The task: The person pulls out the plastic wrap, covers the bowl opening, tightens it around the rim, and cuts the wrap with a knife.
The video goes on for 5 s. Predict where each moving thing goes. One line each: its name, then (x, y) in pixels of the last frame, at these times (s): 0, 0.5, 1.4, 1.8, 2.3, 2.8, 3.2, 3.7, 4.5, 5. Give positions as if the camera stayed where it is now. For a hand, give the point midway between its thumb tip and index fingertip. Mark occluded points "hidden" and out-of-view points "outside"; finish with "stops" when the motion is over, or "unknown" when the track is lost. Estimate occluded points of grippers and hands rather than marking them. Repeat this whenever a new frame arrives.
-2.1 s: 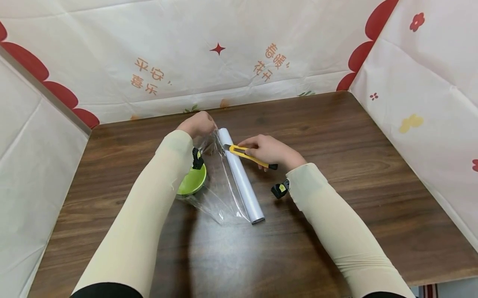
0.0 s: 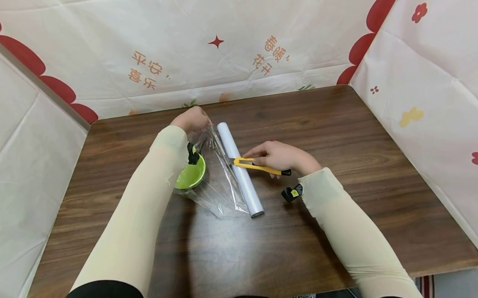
yellow utility knife: (259, 167) (263, 172) (269, 182) (272, 187) (274, 194) (275, 199) (276, 202) (274, 205) (275, 213) (279, 214)
left hand: (216, 123) (217, 123) (217, 123) (216, 122) (215, 122) (213, 123) (212, 124) (209, 122) (205, 122) (204, 122)
right hand: (256, 160) (258, 165) (263, 175) (266, 179) (267, 186) (268, 192) (269, 196) (268, 200) (271, 208) (274, 211)

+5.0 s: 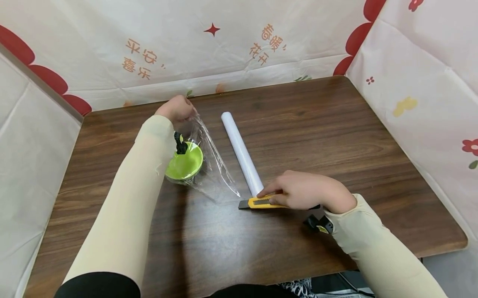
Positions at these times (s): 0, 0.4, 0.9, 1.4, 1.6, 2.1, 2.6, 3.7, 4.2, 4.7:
yellow utility knife: (276, 204) (274, 175) (267, 107) (269, 99) (270, 99) (274, 102) (272, 104) (271, 118) (269, 132) (271, 134)
left hand: (201, 114) (202, 114) (202, 111) (194, 111) (188, 116) (185, 132) (185, 142) stops
right hand: (271, 200) (276, 179) (275, 110) (277, 95) (278, 94) (281, 96) (280, 101) (279, 119) (278, 132) (281, 133)

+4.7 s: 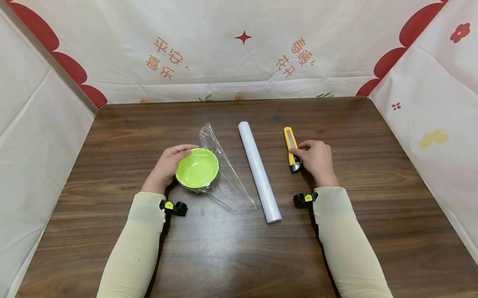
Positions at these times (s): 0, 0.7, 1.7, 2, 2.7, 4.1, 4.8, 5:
white roll of plastic wrap: (259, 172) (259, 172) (271, 168) (276, 169) stops
clear plastic wrap sheet: (222, 175) (222, 175) (222, 175) (222, 175) (222, 175) (207, 172) (208, 166) (209, 166)
green bowl: (197, 169) (197, 169) (197, 169) (197, 169) (197, 169) (197, 170) (197, 158) (200, 158)
left hand: (202, 149) (202, 149) (202, 149) (202, 149) (202, 148) (194, 149) (190, 129) (200, 133)
right hand: (301, 149) (280, 149) (277, 158) (282, 160) (285, 160) (194, 142) (205, 129) (207, 129)

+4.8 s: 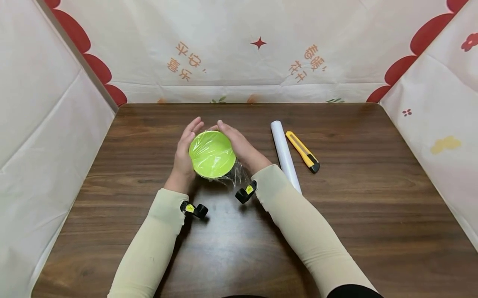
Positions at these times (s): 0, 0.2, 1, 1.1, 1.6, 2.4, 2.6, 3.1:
clear plastic wrap sheet: (222, 163) (223, 163) (218, 135) (226, 136) (232, 152) (231, 129) (239, 129) (242, 131)
green bowl: (212, 155) (215, 155) (217, 132) (226, 133) (231, 149) (231, 127) (239, 127) (242, 130)
left hand: (207, 127) (216, 132) (210, 118) (216, 120) (225, 121) (217, 115) (228, 117) (227, 125)
right hand: (221, 127) (223, 128) (234, 119) (240, 118) (241, 124) (249, 114) (260, 112) (263, 111)

